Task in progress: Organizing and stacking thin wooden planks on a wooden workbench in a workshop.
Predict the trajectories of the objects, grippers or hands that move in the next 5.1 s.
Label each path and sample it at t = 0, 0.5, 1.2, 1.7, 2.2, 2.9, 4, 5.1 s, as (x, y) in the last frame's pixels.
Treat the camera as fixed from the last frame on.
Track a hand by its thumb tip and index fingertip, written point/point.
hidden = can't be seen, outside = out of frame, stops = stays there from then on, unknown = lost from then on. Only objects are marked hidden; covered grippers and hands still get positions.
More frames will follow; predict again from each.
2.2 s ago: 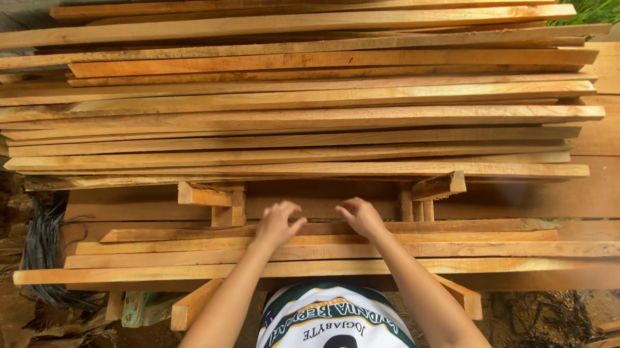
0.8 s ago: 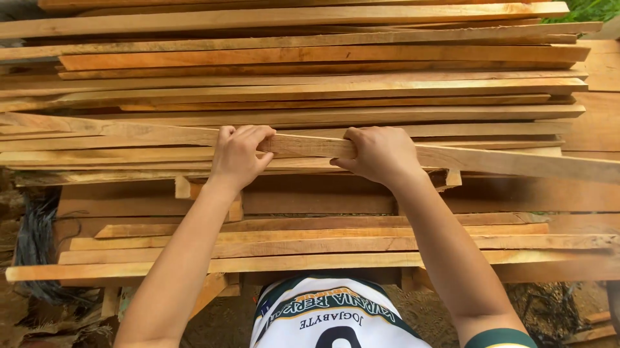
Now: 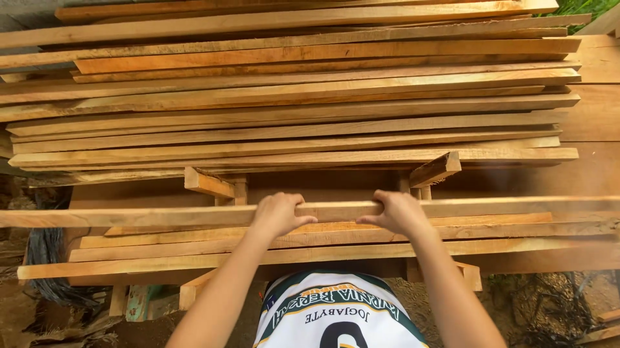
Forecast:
long rough tan wooden plank: (334, 210) (327, 222) (321, 224) (323, 223) (318, 223) stops
long pale yellow wooden plank: (310, 90) (310, 90) (310, 90) (310, 90) (310, 90) (310, 90) (318, 128) (322, 208)
left hand: (314, 221)/(303, 209) (302, 228)/(298, 220) (301, 236)/(296, 221) (304, 240)/(296, 219) (305, 237)/(294, 220) (294, 128)/(284, 110) (292, 146)/(287, 123) (306, 209)/(299, 206)
right hand: (359, 221)/(375, 209) (352, 227)/(362, 217) (345, 229)/(351, 217) (342, 222)/(348, 207) (334, 214)/(345, 207) (350, 116)/(362, 96) (342, 144)/(356, 121) (339, 209)/(352, 205)

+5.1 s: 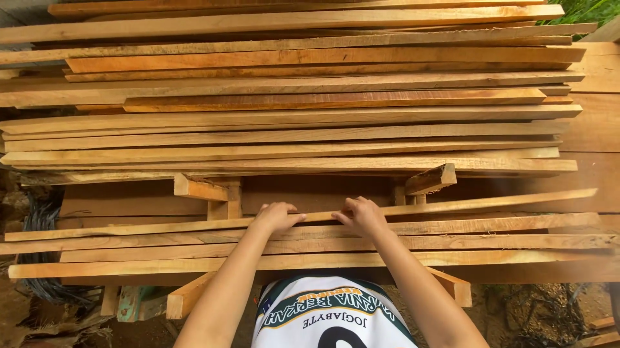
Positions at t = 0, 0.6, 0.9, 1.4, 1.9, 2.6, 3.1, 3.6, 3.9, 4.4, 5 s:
long rough tan wooden plank: (318, 232) (318, 232) (318, 232) (318, 232) (318, 232) (318, 232) (314, 232) (313, 229) (306, 224) stops
long pale yellow wooden plank: (318, 217) (317, 215) (314, 214) (312, 220) (301, 236) (304, 252) (278, 279) stops
long pinkish wooden plank: (325, 246) (325, 246) (325, 246) (325, 246) (325, 246) (325, 246) (325, 246) (325, 246) (320, 247) (316, 245) (311, 245)
left hand: (302, 216)/(296, 212) (300, 224)/(295, 213) (307, 230)/(299, 212) (308, 239)/(301, 214) (307, 258)/(300, 224) (310, 265)/(306, 247) (300, 244)/(290, 227) (293, 230)/(291, 226) (292, 247)/(291, 243) (286, 255)/(282, 240) (284, 255)/(276, 239)
right hand: (336, 217)/(349, 213) (333, 223)/(338, 210) (322, 216)/(333, 211) (326, 217)/(331, 215) (322, 230)/(327, 216) (321, 226)/(324, 210) (332, 241)/(338, 226) (335, 226)/(336, 220) (331, 247)/(334, 239) (335, 253)/(335, 238) (334, 252)/(334, 236)

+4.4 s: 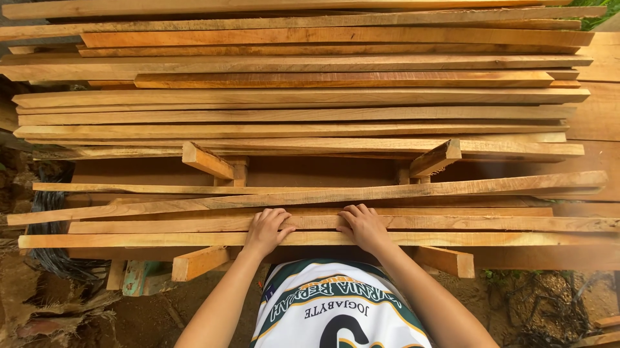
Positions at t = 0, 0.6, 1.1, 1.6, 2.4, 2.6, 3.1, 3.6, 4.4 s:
long rough tan wooden plank: (318, 196) (318, 196) (318, 196) (318, 196) (318, 196) (313, 193) (314, 211) (316, 223) (316, 220)
long pale yellow wooden plank: (291, 189) (291, 189) (291, 189) (291, 189) (291, 189) (291, 189) (291, 189) (291, 189) (310, 182)
long pinkish wooden plank: (323, 222) (318, 221) (318, 235) stops
left hand: (293, 230)/(289, 216) (291, 229)/(284, 214) (287, 245)/(286, 228) (282, 245)/(282, 228) (294, 231)/(286, 226) (290, 210)/(284, 188) (288, 221)/(286, 207) (292, 221)/(289, 220) (298, 207)/(285, 186)
right hand: (341, 229)/(341, 215) (341, 226)/(341, 211) (340, 246)/(340, 226) (338, 244)/(337, 227) (332, 233)/(337, 221) (340, 209)/(345, 186) (344, 221)/(347, 210) (343, 222)/(349, 220) (341, 204)/(354, 189)

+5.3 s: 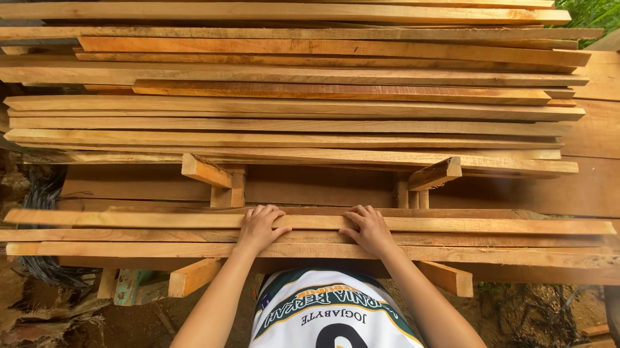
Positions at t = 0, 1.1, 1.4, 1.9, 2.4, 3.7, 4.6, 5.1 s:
long pinkish wooden plank: (318, 251) (318, 251) (318, 251) (318, 251) (318, 251) (318, 251) (318, 251) (321, 202)
left hand: (288, 230)/(283, 215) (298, 236)/(289, 204) (297, 238)/(289, 207) (299, 237)/(289, 205) (298, 236)/(290, 205) (299, 235)/(289, 204) (299, 256)/(290, 222) (286, 213)/(288, 195)
right hand: (342, 232)/(344, 217) (335, 222)/(345, 214) (336, 225)/(346, 213) (332, 229)/(339, 211) (331, 227)/(335, 209) (331, 228)/(337, 215) (340, 254)/(343, 235) (350, 212)/(351, 194)

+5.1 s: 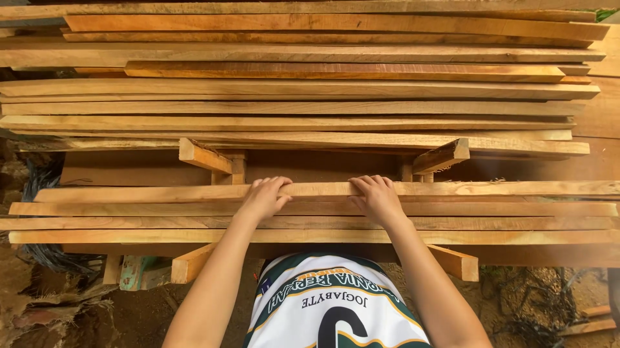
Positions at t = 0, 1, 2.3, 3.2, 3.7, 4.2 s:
left hand: (287, 200)/(289, 183) (304, 244)/(295, 200) (307, 215)/(300, 196) (314, 243)/(299, 197) (313, 242)/(298, 197) (313, 241)/(301, 201)
right hand: (352, 200)/(352, 181) (338, 220)/(346, 201) (332, 219)/(344, 195) (328, 209)/(347, 188) (329, 204)/(345, 187) (338, 183)/(345, 167)

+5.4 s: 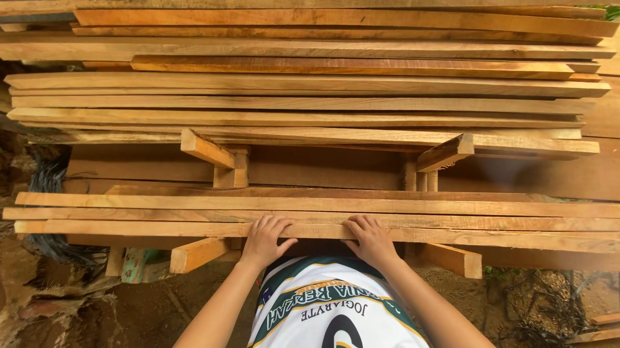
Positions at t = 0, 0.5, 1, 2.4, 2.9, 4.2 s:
left hand: (295, 240)/(290, 223) (293, 239)/(292, 221) (294, 238)/(292, 222) (303, 239)/(295, 223) (299, 242)/(298, 223) (309, 243)/(306, 221)
right hand: (346, 241)/(345, 222) (345, 239)/(344, 222) (344, 240)/(346, 222) (330, 236)/(340, 218) (337, 241)/(338, 221) (333, 207)/(338, 198)

